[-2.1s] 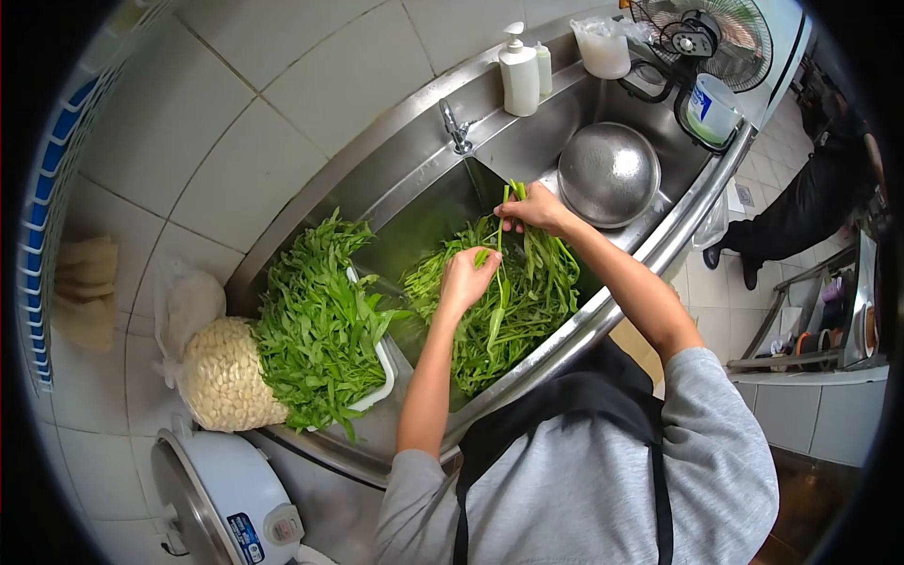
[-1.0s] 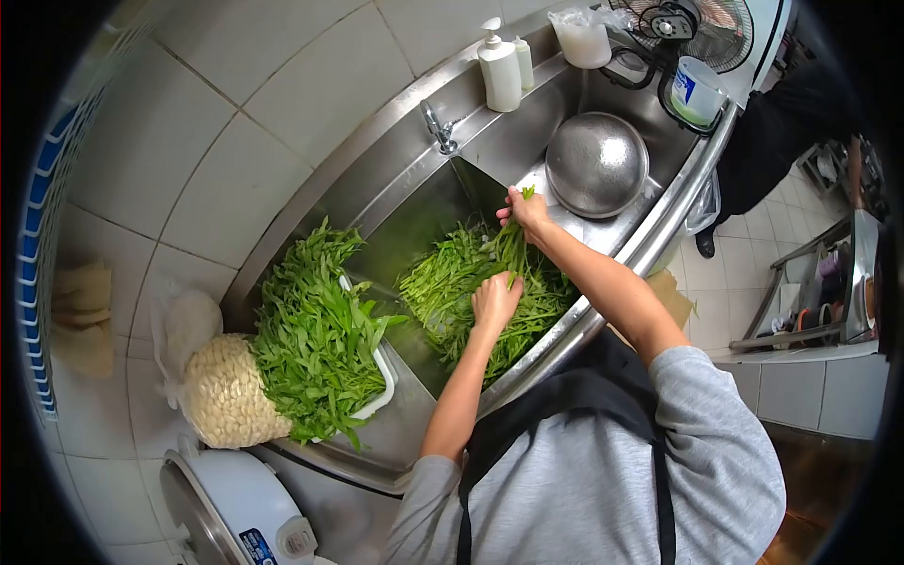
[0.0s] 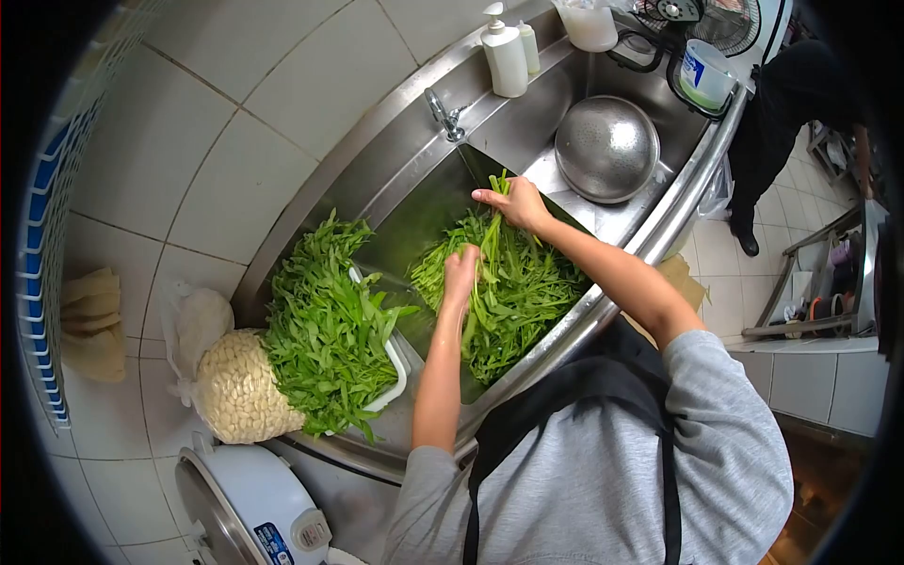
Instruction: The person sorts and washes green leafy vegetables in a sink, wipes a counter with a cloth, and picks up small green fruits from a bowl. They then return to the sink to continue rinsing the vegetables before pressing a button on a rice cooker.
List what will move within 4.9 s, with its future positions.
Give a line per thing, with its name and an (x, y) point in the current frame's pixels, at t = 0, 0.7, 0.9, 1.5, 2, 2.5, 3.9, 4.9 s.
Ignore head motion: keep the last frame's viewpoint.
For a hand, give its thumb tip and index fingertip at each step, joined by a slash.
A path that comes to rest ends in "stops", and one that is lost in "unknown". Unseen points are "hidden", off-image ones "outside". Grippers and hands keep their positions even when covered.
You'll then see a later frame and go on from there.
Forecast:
bunch of leafy green stalks: (497, 233) (508, 220) (513, 219) (512, 218) (490, 226) (516, 222) (542, 215) (494, 230)
left hand: (474, 246)/(478, 253) (496, 231)/(486, 227) (496, 227)/(474, 230) (498, 229)/(494, 228) (471, 232)/(471, 243) (456, 249)/(461, 252) (505, 321)/(495, 319) (478, 257)/(476, 262)
right hand: (473, 192)/(504, 205) (481, 202)/(514, 204) (488, 197)/(520, 195) (485, 188)/(520, 194) (477, 189)/(508, 200) (497, 174)/(516, 196) (518, 169)/(542, 174) (478, 197)/(490, 214)

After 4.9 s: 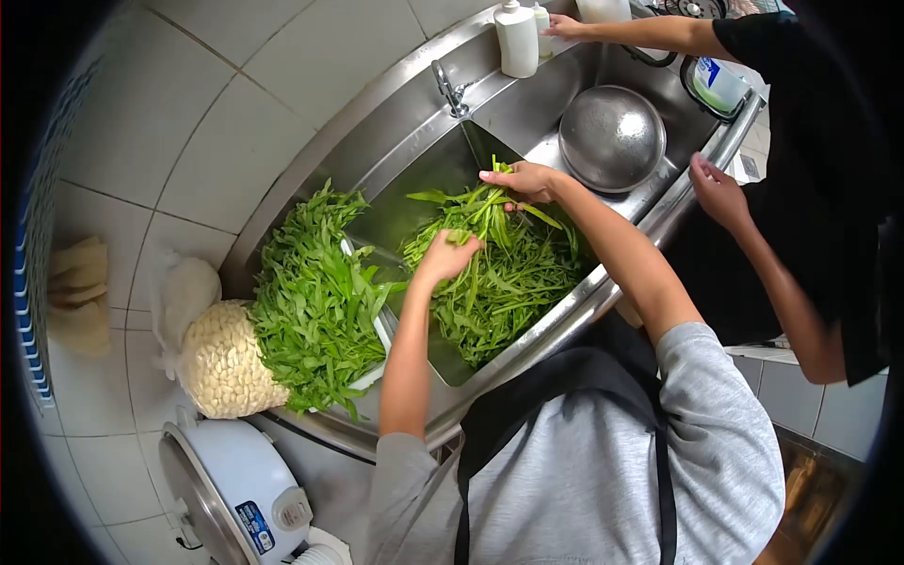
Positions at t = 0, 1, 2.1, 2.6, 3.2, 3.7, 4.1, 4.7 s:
bunch of leafy green stalks: (494, 209) (471, 224) (376, 362) (364, 440) (396, 492) (413, 556) outside outside
left hand: (476, 236)/(474, 241) (425, 248)/(425, 243) (364, 363)/(387, 371) (328, 473)/(339, 462) (359, 526)/(367, 509) outside/(376, 555) outside outside
right hand: (480, 174)/(491, 192) (463, 190)/(473, 197) (438, 308)/(437, 279) (406, 297)/(417, 303) (410, 309)/(405, 300) (404, 558)/(387, 557) outside outside

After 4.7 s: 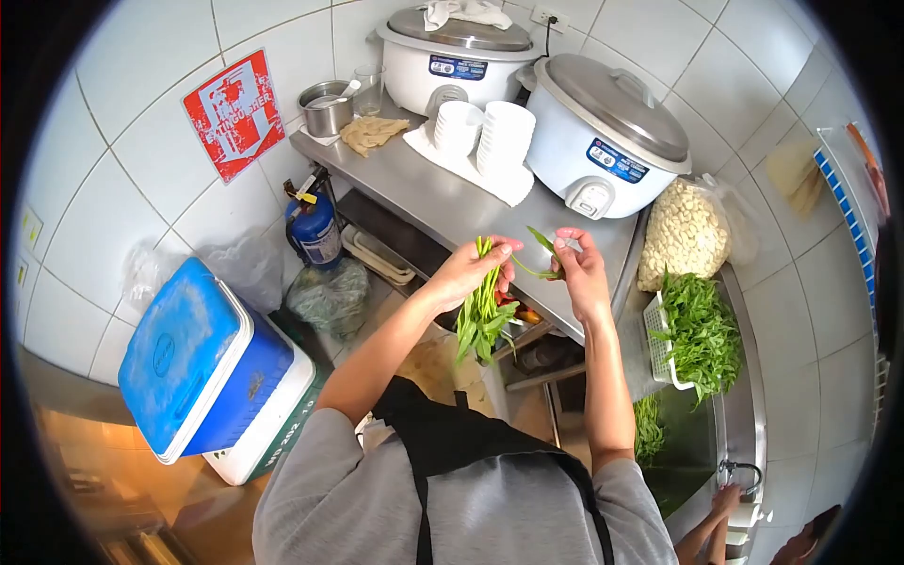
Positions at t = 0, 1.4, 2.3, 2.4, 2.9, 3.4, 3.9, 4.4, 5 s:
bunch of leafy green stalks: (483, 301) (441, 283) (454, 288) (455, 289) (460, 287) (497, 275) (505, 289) (448, 305) (471, 328)
left hand: (507, 243)/(521, 247) (450, 200)/(468, 209) (449, 201)/(464, 205) (447, 203)/(461, 206) (451, 203)/(465, 205) (498, 196)/(514, 200) (510, 217)/(522, 221) (422, 240)/(433, 244) (455, 259)/(467, 265)
right hand: (559, 236)/(557, 234) (688, 405)/(692, 410) (493, 283)/(499, 277) (487, 279)/(493, 271) (575, 266)/(573, 274) (705, 434)/(706, 446) (656, 326)/(649, 339) (607, 194)/(605, 216) (615, 242)/(618, 252)

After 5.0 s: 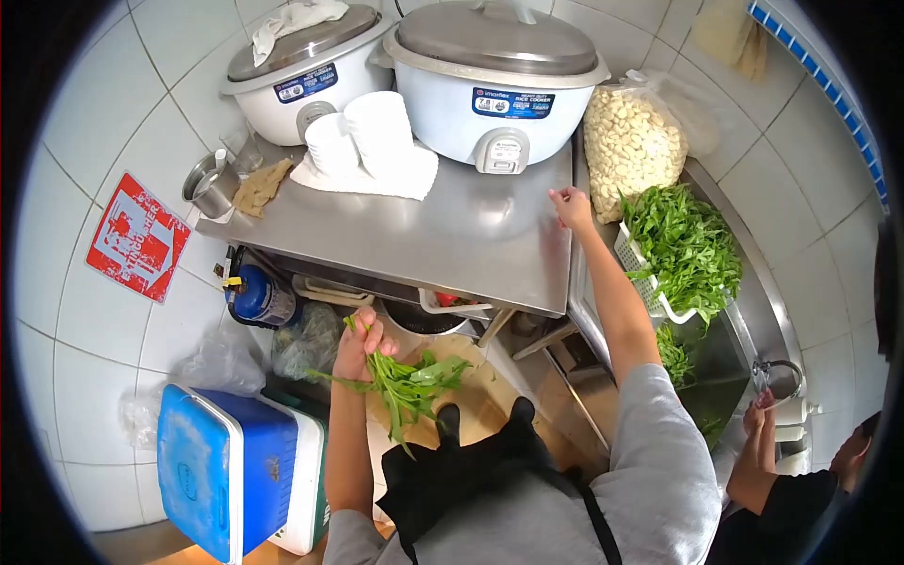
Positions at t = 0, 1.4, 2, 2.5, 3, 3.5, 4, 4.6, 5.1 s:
bunch of leafy green stalks: (398, 381) (376, 400) (378, 395) (452, 419) (587, 383) (639, 355) (783, 383) (755, 409) (743, 433)
left hand: (352, 316)/(367, 316) (332, 341)/(346, 341) (362, 336)/(369, 338) (437, 359)/(438, 357) (601, 303)/(584, 304) (657, 286)/(643, 290) (800, 376)/(794, 377) (759, 392)/(757, 393) (759, 424)/(755, 427)
right hand: (549, 190)/(557, 198) (523, 148)/(525, 149) (678, 286)/(679, 286) (779, 388)/(778, 388) (762, 386)/(760, 390) (757, 412)/(755, 415) (760, 415)/(751, 419) (757, 411)/(757, 410) (788, 396)/(785, 396)

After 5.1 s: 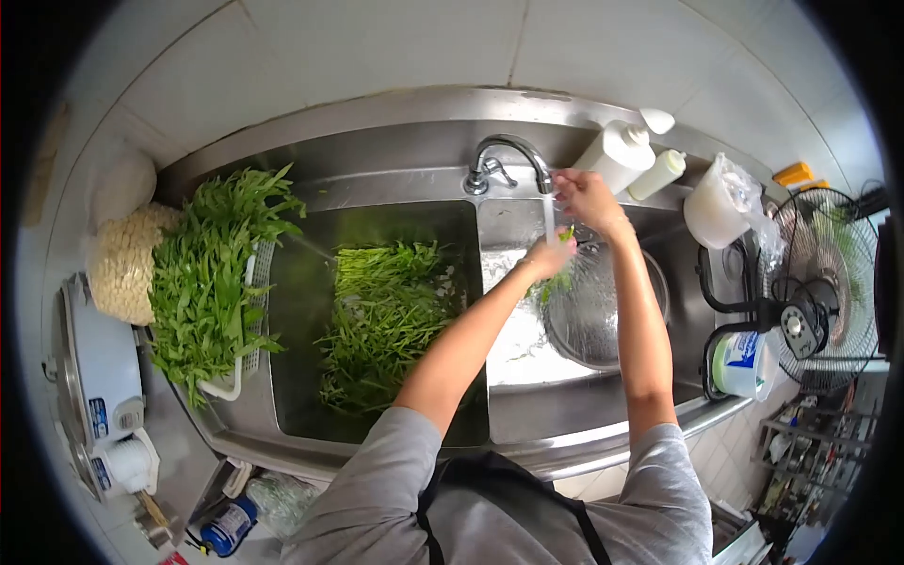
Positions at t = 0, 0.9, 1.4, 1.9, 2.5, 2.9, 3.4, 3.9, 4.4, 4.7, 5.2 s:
bunch of leafy green stalks: (557, 271) (519, 276) (309, 298) (230, 316) hidden hidden hidden hidden hidden hidden hidden
bunch of leafy green stalks: hidden hidden hidden hidden hidden hidden (392, 285) (387, 281) (385, 280) (380, 277) (398, 264)
left hand: (572, 235)/(573, 238) (526, 235)/(533, 216) (266, 308)/(249, 290) (168, 315)/(199, 307) (271, 399)/(269, 378) (369, 327)/(369, 317) (363, 305)/(363, 302) (353, 276)/(355, 283) (354, 267)/(352, 289) (351, 277)/(351, 284) (357, 280)/(357, 271)
right hand: (557, 177)/(554, 177) (540, 165)/(527, 163) (321, 294)/(303, 275) (230, 369)/(228, 360) (509, 240)/(513, 228) (499, 160)/(516, 158) (515, 167)/(518, 161) (376, 277)/(370, 266) (386, 266)/(386, 259) (388, 270)/(385, 253) (387, 264)/(395, 254)

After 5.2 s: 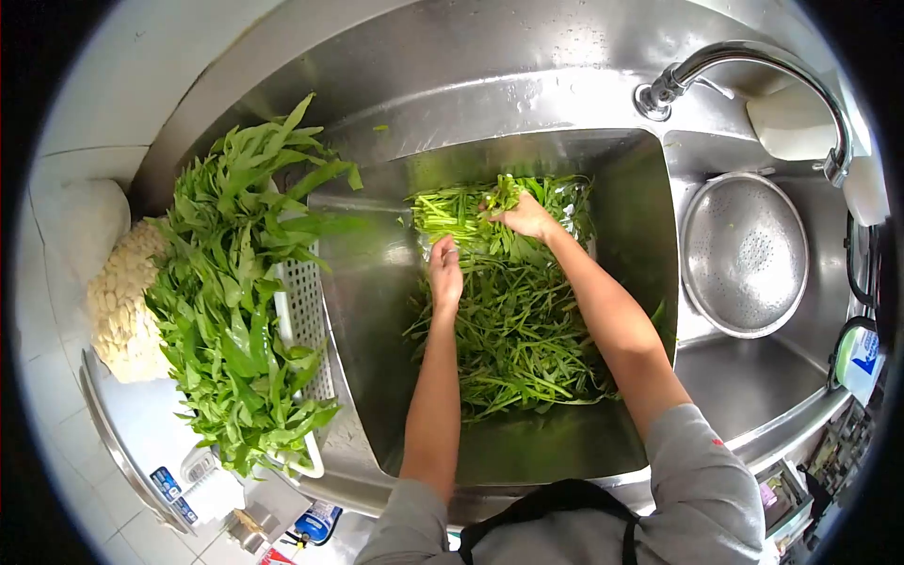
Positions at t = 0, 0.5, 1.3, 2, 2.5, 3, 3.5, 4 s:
bunch of leafy green stalks: (497, 206) (549, 161) (576, 245) (607, 278) (615, 297) (603, 292) (583, 331) (591, 298)
left hand: (451, 244)/(448, 230) (446, 220)/(416, 204) (510, 321)/(513, 311) (545, 366)/(528, 349) (563, 356)/(551, 337) (528, 343)/(532, 341) (503, 359)/(486, 340) (435, 384)/(417, 367)
right hand: (489, 213)/(496, 197) (529, 162)/(519, 149) (560, 259)/(557, 210) (583, 281)/(604, 294) (594, 337)/(637, 348) (572, 309)/(594, 292) (542, 389)/(553, 351) (564, 329)/(572, 310)

